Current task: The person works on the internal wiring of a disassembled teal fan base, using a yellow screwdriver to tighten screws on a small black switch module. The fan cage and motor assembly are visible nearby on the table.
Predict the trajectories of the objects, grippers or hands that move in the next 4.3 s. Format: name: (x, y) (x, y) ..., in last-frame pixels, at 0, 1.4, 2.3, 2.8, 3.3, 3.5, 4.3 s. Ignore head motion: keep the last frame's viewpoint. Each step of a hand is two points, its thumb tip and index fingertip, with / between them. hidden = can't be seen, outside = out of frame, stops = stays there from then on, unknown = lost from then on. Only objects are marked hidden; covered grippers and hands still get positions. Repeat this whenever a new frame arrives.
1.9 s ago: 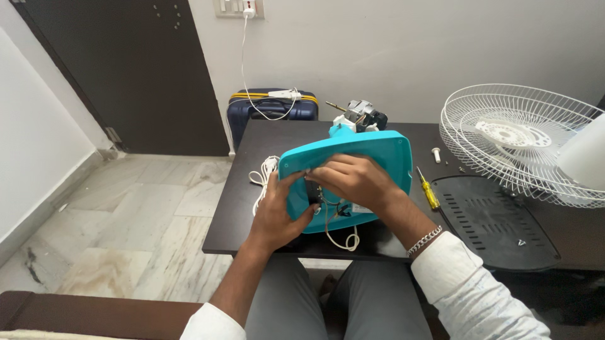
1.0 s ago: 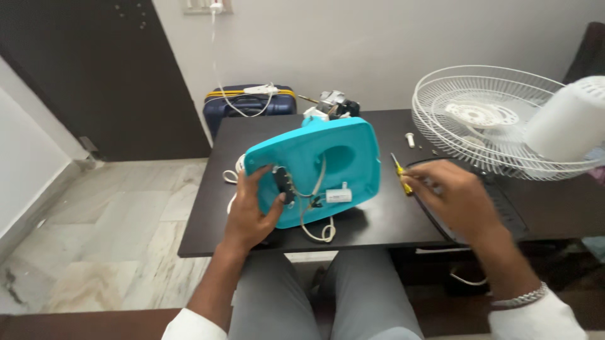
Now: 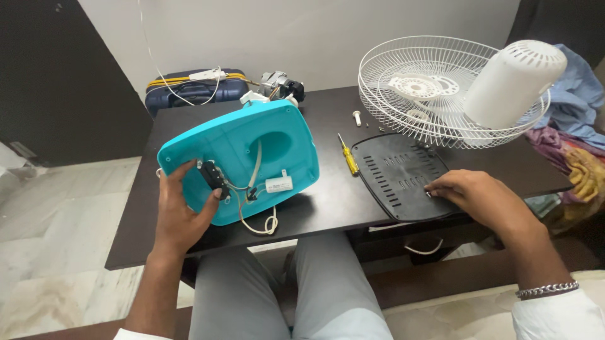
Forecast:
teal fan base: (240, 162) (240, 163) (248, 165) (250, 164) stops
small silver screw: (428, 194) hidden (267, 218) (224, 205) stops
left hand: (219, 192)/(191, 160) (220, 194)/(193, 162) (224, 199)/(201, 170) stops
right hand: (436, 194)/(431, 187) (440, 188)/(444, 190) (285, 222)/(279, 218) (236, 209)/(235, 203) (247, 214)/(242, 210) (241, 214)/(241, 207) (234, 211)/(242, 204)

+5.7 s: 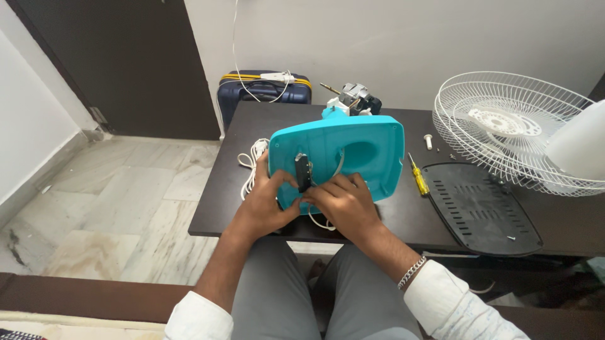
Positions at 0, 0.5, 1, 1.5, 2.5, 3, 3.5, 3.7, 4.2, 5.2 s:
left hand: (299, 204)/(295, 181) (302, 208)/(298, 184) (302, 206)/(298, 183) (302, 206)/(299, 184) (306, 204)/(292, 151) stops

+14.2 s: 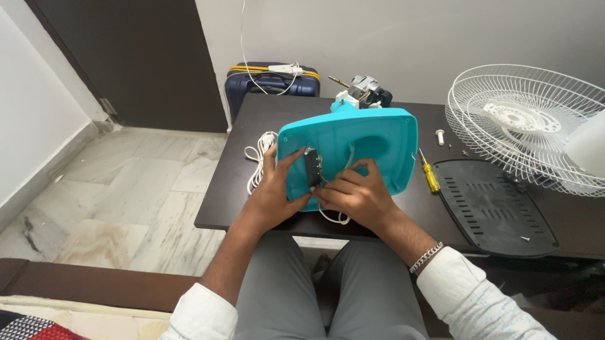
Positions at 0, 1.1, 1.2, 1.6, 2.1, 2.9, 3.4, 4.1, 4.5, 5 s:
right hand: (317, 205)/(317, 191) (315, 200)/(321, 193) (315, 201)/(321, 193) (317, 203)/(319, 192) (316, 199)/(326, 193) (316, 199)/(321, 192) (317, 202)/(316, 192) (321, 200)/(329, 189) (428, 149)/(438, 142) (415, 174)/(433, 168)

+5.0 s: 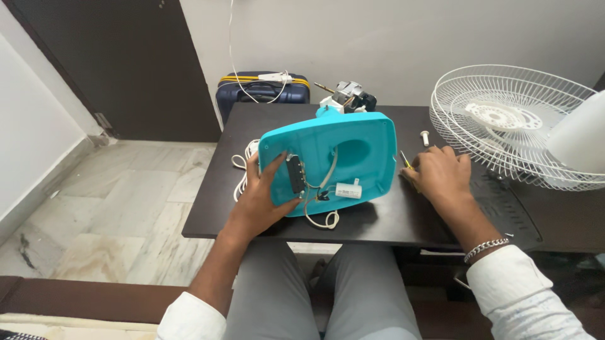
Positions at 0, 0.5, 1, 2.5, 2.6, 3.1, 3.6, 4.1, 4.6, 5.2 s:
yellow screwdriver: (409, 167) (407, 162) (423, 124) (310, 176) (309, 176) (307, 176) (305, 174) (299, 181) (288, 169) (297, 184)
right hand: (402, 175)/(420, 169) (399, 160)/(410, 160) (425, 133)/(421, 125) (311, 195)/(312, 181) (311, 196)/(312, 182) (310, 196)/(309, 181) (310, 195)/(309, 181) (297, 198)/(295, 185) (287, 204)/(269, 186) (292, 199)/(279, 190)

